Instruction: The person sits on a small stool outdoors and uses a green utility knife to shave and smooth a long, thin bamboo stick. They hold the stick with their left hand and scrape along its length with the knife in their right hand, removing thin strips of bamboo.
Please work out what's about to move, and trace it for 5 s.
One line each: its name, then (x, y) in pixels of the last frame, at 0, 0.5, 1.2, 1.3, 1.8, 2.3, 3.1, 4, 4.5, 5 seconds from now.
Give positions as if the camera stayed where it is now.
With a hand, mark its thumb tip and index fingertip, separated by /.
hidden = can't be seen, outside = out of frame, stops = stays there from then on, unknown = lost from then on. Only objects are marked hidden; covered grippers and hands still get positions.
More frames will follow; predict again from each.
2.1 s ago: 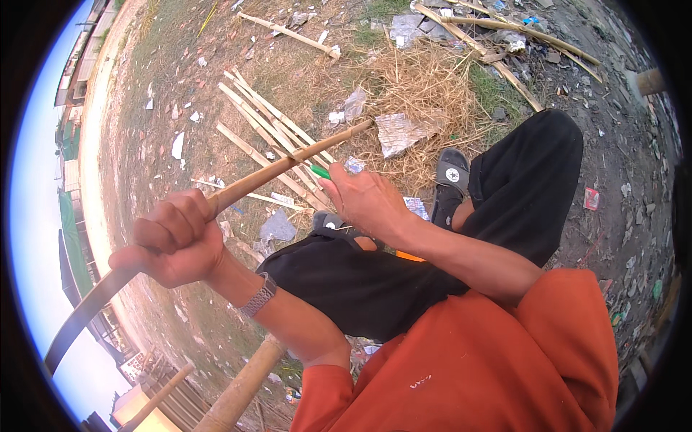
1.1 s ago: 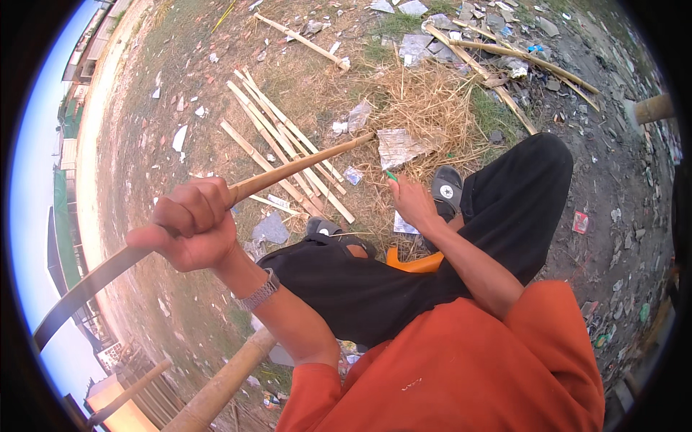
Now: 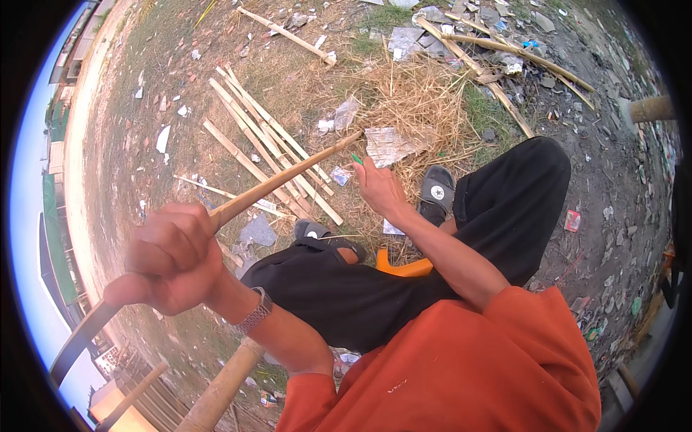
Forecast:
long thin bamboo stick: (236, 206) (230, 211) (231, 212) (228, 217) (219, 221) (226, 218) (227, 215) stops
green utility knife: (357, 160) (303, 200) (297, 213) (282, 223) (326, 204) (304, 211) (322, 192) (324, 197) (324, 197) (306, 199)
left hand: (110, 301)/(167, 275) (110, 304)/(170, 273) (117, 304)/(181, 273) stops
right hand: (359, 167)/(369, 171) (310, 206)/(326, 209) (305, 230)/(323, 227) (292, 241)/(311, 234) (319, 220)/(335, 219) (311, 219)/(328, 217) (320, 205)/(331, 207) (324, 207)/(337, 209) (324, 207)/(337, 209) (308, 211)/(324, 209)

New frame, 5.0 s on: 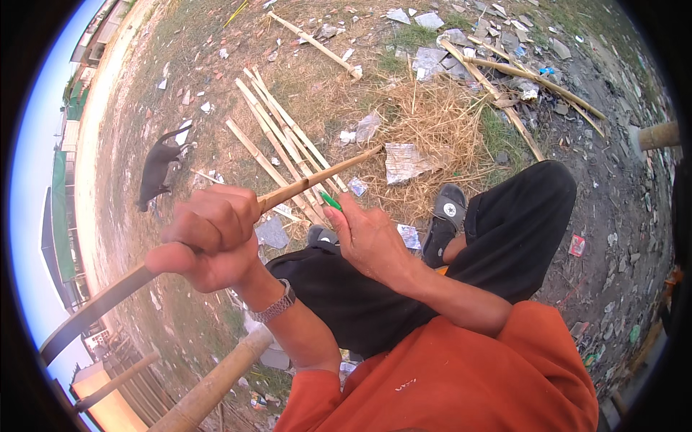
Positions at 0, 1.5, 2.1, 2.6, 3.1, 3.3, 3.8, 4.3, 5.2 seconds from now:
long thin bamboo stick: (272, 199) (275, 194) (271, 196) (268, 198) (266, 196) (270, 198) (254, 201) (257, 209) (263, 204)
green utility knife: (331, 202) (330, 192) (354, 185) (318, 207) (342, 189) (330, 196) (334, 183) (308, 206) (338, 180)
left hand: (145, 268)/(210, 252) (146, 253)/(211, 246) unknown
right hand: (332, 213)/(346, 213) (333, 210)/(345, 212) (352, 192)/(362, 196) (321, 221)/(339, 222) (338, 200)/(352, 206) (334, 203)/(346, 207) (335, 190)/(345, 193) (308, 218)/(325, 215) (342, 189)/(351, 191)

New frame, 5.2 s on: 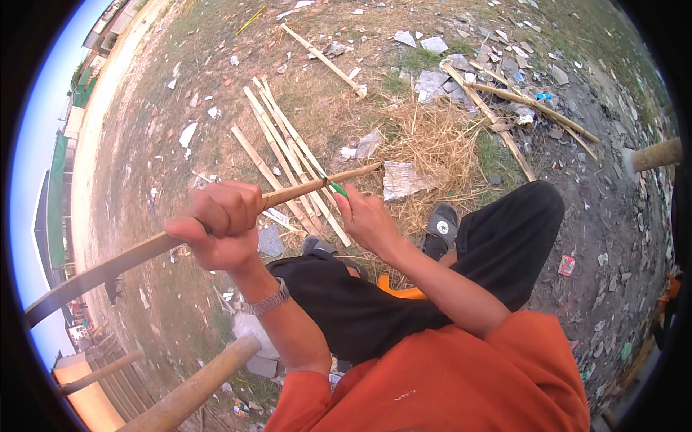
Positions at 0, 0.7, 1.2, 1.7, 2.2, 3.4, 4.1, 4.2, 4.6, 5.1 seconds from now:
long thin bamboo stick: (277, 198) (284, 203) (285, 197) (290, 196) (286, 192) (276, 186) (278, 183) (275, 186) stops
green utility knife: (338, 189) (351, 197) (365, 192) (374, 195) (346, 204) (358, 188) (376, 168) (371, 179) (376, 213) (380, 213)
left hand: (164, 232)/(217, 235) (166, 240)/(223, 239) (162, 240)/(220, 237) (171, 244)/(224, 241) (167, 232)/(223, 233) (152, 211)/(206, 226) (148, 207)/(204, 223) (146, 209)/(203, 225) (142, 212)/(201, 224) (139, 214)/(199, 223)
right hand: (342, 197)/(350, 200) (351, 204)/(363, 206) (364, 199)/(373, 203) (375, 204)/(383, 208) (350, 208)/(358, 211) (361, 194)/(366, 201) (345, 214)/(360, 198) (356, 266)/(355, 215) (406, 378)/(337, 253) (387, 337)/(329, 250)

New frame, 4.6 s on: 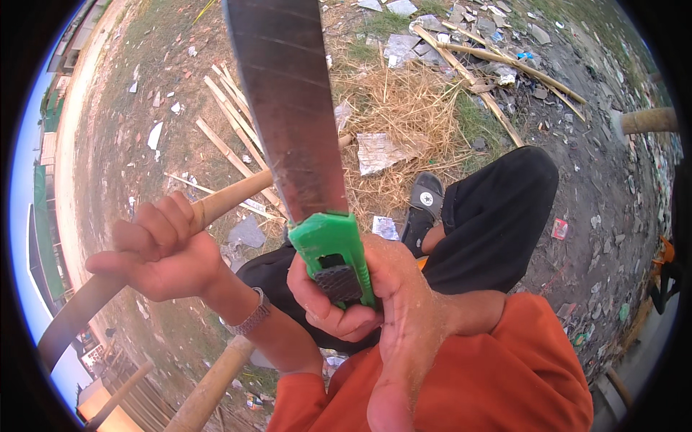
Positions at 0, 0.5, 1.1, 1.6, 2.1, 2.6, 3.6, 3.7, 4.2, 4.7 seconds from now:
long thin bamboo stick: (220, 202) (220, 202) (226, 207) (227, 207) (218, 211) (219, 203) (219, 202) (216, 203) (202, 210) (211, 215)
green utility knife: (327, 240) (331, 240) (282, 213) (290, 207) (318, 179) (334, 168) (324, 188) (321, 192) (399, 122) (305, 187)
left hand: (91, 265)/(151, 261) (88, 270)/(148, 260) (103, 300)/(166, 267) (107, 299)/(168, 272) (103, 291)/(159, 269) (97, 282)/(153, 264) (88, 272)/(142, 269) (88, 272)/(142, 269) (89, 275)/(140, 271) (101, 302)/(152, 281)
right hand: outside/(287, 291) (349, 406)/(274, 293) (287, 222)/(307, 221) (294, 215)/(310, 215) (314, 189)/(326, 193) (330, 176)/(340, 180) (321, 194)/(326, 198) (320, 196)/(325, 201) (395, 130)/(385, 135) (311, 197)/(318, 196)

